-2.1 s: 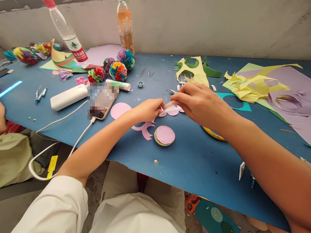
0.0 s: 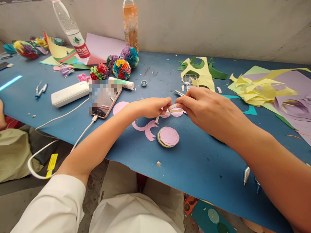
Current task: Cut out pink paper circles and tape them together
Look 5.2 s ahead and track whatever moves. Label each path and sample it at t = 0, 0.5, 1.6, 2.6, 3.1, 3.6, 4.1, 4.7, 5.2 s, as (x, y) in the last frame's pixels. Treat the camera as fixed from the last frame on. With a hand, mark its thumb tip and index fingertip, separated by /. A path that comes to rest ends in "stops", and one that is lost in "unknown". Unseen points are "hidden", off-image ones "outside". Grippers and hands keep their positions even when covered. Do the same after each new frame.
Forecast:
thin white tape roll: (178, 108) (179, 109) (179, 108) (213, 104) (227, 108) (238, 117) (228, 120) (195, 110) (188, 110)
chain of three pink paper circles: (172, 112) (173, 112) (174, 110) (196, 117) (203, 116) (198, 118) (189, 123) (175, 110) (174, 109)
left hand: (161, 111)/(167, 111) (161, 111)/(167, 111) (165, 115)/(164, 116) (185, 111)/(185, 112) (190, 108)/(188, 109) (188, 109)/(184, 109) (186, 125)/(190, 118) (165, 107)/(169, 113) (160, 109)/(169, 112)
right hand: (182, 103)/(180, 106) (184, 104)/(180, 106) (187, 103)/(179, 107) (209, 81)/(201, 89) (211, 90)/(205, 96) (213, 99)/(208, 105) (206, 101)/(202, 108) (190, 100)/(183, 104) (185, 106)/(178, 109)

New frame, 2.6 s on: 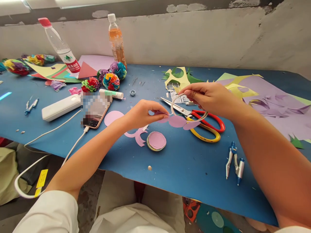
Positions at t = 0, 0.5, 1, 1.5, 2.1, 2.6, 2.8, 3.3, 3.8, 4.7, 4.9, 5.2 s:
thin white tape roll: (190, 108) (202, 111) (210, 118) (203, 122) (176, 115) (171, 115) (172, 115) (179, 108) (179, 114) (189, 114) (194, 115) (196, 121)
chain of three pink paper circles: (177, 121) (181, 120) (177, 121) (171, 127) (161, 116) (161, 114) (161, 113) (161, 113) (161, 114) (159, 114) (163, 119) (161, 123)
left hand: (167, 116)/(168, 117) (169, 113)/(169, 114) (168, 114)/(165, 115) (169, 129)/(172, 122) (152, 113)/(157, 118) (148, 115)/(157, 117) (148, 117)/(159, 118) (144, 121)/(161, 115) (149, 121)/(162, 116) (161, 119)/(162, 111) (169, 121)/(169, 117) (168, 123)/(170, 123)
right hand: (183, 90)/(179, 96) (186, 97)/(183, 102) (188, 104)/(187, 110) (183, 106)/(182, 112) (170, 106)/(166, 110) (168, 111)/(163, 114) (171, 110)/(164, 111) (177, 103)/(172, 103) (175, 106)/(172, 109) (182, 99)/(176, 101) (184, 99)/(179, 102) (179, 110)/(177, 114)

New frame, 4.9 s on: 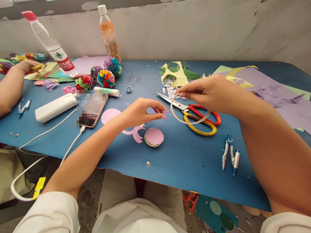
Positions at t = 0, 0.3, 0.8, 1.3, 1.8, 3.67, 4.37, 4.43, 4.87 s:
thin white tape roll: (190, 109) (192, 115) (190, 118) (182, 108) (167, 113) (197, 114) (200, 129) (200, 130) (203, 130)
chain of three pink paper circles: (159, 114) (158, 119) (153, 125) (149, 118) (152, 112) (154, 128) (159, 136) stops
red and yellow handled scissors: (182, 107) (182, 107) (182, 107) (182, 107) (183, 108) hidden (209, 146) (209, 146) (214, 150)
left hand: (165, 116)/(165, 112) (164, 118)/(167, 118) (167, 121)/(167, 122) (162, 115)/(161, 117) (159, 113)/(155, 112) (171, 123)/(166, 121) (176, 139)/(173, 135) (176, 140)/(173, 136) (176, 141)/(175, 138)
right hand: (180, 93)/(175, 97) (176, 105)/(174, 108) (170, 114)/(177, 121) (163, 110)/(165, 115) (196, 123)/(199, 118) unknown

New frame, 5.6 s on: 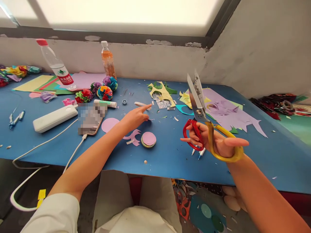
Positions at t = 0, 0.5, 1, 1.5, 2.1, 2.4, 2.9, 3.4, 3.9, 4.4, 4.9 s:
chain of three pink paper circles: (147, 118) (151, 116) (174, 116) (164, 115) (162, 136) (170, 118) (182, 121) (154, 129) (127, 109) (136, 115) (157, 129)
red and yellow handled scissors: (201, 114) (182, 103) (190, 110) (179, 119) (200, 110) (223, 112) (247, 115) (207, 128) (175, 128) (182, 125) (207, 126)
left hand: (147, 118)/(147, 121) (149, 119)/(152, 122) (162, 120)/(169, 123) (170, 125)/(166, 124) (163, 120)/(170, 120) (143, 107)/(156, 116) (180, 143)/(186, 131) (174, 130)/(176, 130) (153, 105)/(148, 112) (160, 113)/(161, 113) (176, 134)/(174, 137)
right hand: (244, 138)/(188, 129) (185, 113)/(173, 116) (169, 125)/(169, 125) (167, 132)/(168, 126) (175, 125)/(182, 124) (185, 118)/(194, 120) (200, 119)/(208, 122) (173, 133)/(180, 134) (187, 147)/(162, 134) (183, 142)/(165, 132) (175, 133)/(184, 134)

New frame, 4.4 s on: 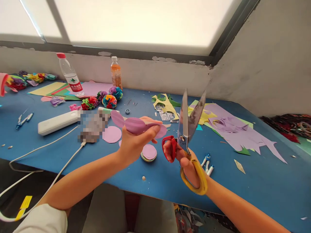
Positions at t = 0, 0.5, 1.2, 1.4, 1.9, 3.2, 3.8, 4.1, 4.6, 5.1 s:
chain of three pink paper circles: (136, 126) (157, 142) (136, 112) (130, 111) (138, 121) (138, 122) (137, 118) (138, 116) (137, 115) (138, 106)
red and yellow handled scissors: (184, 140) (212, 144) (175, 142) (172, 144) (172, 148) (172, 151) (171, 151) (171, 151) (172, 153) (183, 134)
left hand: (160, 126)/(161, 126) (177, 150)/(175, 152) (157, 120)/(156, 126) (153, 116)/(151, 122) (160, 125)/(157, 134) (160, 129)/(149, 140) (156, 130)/(147, 136) (156, 130)/(147, 134) (155, 130)/(149, 133) (153, 120)/(149, 123)
right hand: (184, 159)/(165, 146) (176, 148)/(186, 150) (186, 166)/(165, 148) (182, 171)/(163, 151) (185, 174)/(165, 153) (175, 163)/(168, 158) (182, 173)/(167, 160) (172, 163)/(170, 160) (164, 155)/(169, 163) (171, 145)/(180, 143)

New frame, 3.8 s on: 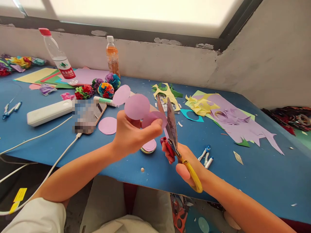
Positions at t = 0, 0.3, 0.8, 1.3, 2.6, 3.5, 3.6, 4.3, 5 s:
chain of three pink paper circles: (137, 107) (137, 105) (137, 103) (138, 94) (141, 131) (139, 129) (138, 129) (140, 129) (142, 132)
red and yellow handled scissors: (173, 144) (173, 144) (174, 145) (187, 126) (169, 125) (180, 116) stops
left hand: (159, 121)/(148, 127) (158, 121)/(148, 126) (157, 121)/(151, 125) (155, 110)/(150, 113) (152, 111)/(151, 115) (139, 116)/(139, 114) (139, 116)/(139, 116) (130, 129)/(132, 128) (126, 118)/(134, 130)
right hand: (186, 168)/(167, 153) (175, 157)/(171, 153) (165, 149)/(170, 155) (174, 138)/(182, 136) (165, 132)/(179, 126) (172, 124)/(181, 125) stops

